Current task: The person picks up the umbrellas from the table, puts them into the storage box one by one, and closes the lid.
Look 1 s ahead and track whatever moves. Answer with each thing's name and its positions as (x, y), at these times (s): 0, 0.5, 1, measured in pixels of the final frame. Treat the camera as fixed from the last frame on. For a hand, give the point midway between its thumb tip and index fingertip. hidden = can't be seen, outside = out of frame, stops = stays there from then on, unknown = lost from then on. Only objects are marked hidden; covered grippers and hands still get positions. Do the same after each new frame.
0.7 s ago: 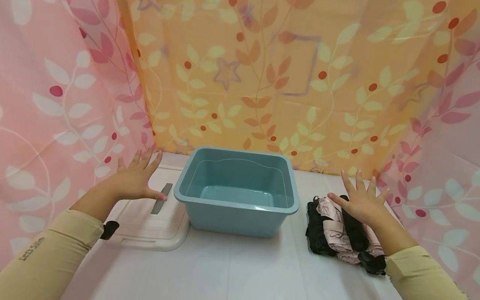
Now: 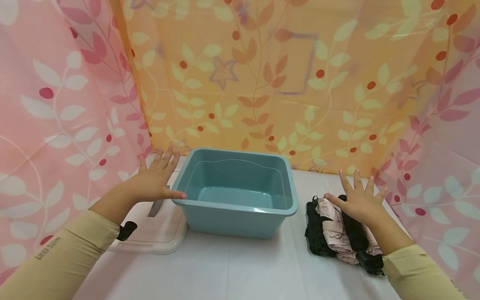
left hand: (180, 173) (191, 179) (195, 186)

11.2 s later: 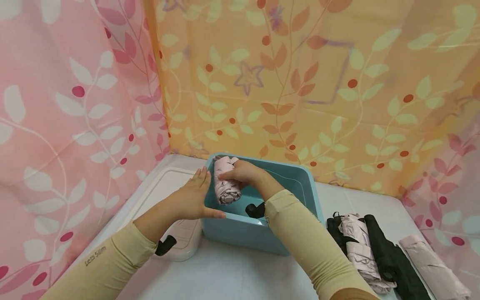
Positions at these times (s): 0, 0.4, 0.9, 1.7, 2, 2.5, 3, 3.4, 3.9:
pink patterned folded umbrella: (226, 180) (225, 182) (222, 192) (230, 204) stops
right hand: (221, 176) (220, 179) (222, 178) (227, 174) (229, 169) (238, 167) (258, 163) (281, 159) (322, 157)

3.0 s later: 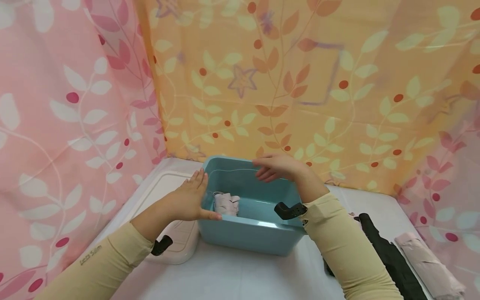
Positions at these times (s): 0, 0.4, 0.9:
right hand: (252, 165) (274, 160) (315, 157)

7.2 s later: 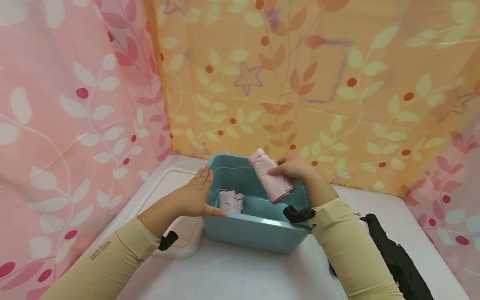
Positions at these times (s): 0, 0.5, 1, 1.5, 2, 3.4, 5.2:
plain pale pink folded umbrella: (270, 176) (258, 186) (250, 204) (245, 206) stops
right hand: (270, 173) (256, 182) (257, 182) (259, 173) (263, 165) (393, 201) unknown

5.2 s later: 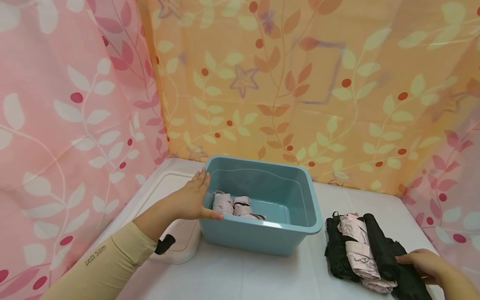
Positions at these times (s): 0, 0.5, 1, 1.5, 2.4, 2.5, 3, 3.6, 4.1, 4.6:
black folded umbrella with wrist loop: hidden hidden (382, 199) (341, 178) (285, 181) (282, 181) (268, 194) (259, 203) (255, 205) (258, 209)

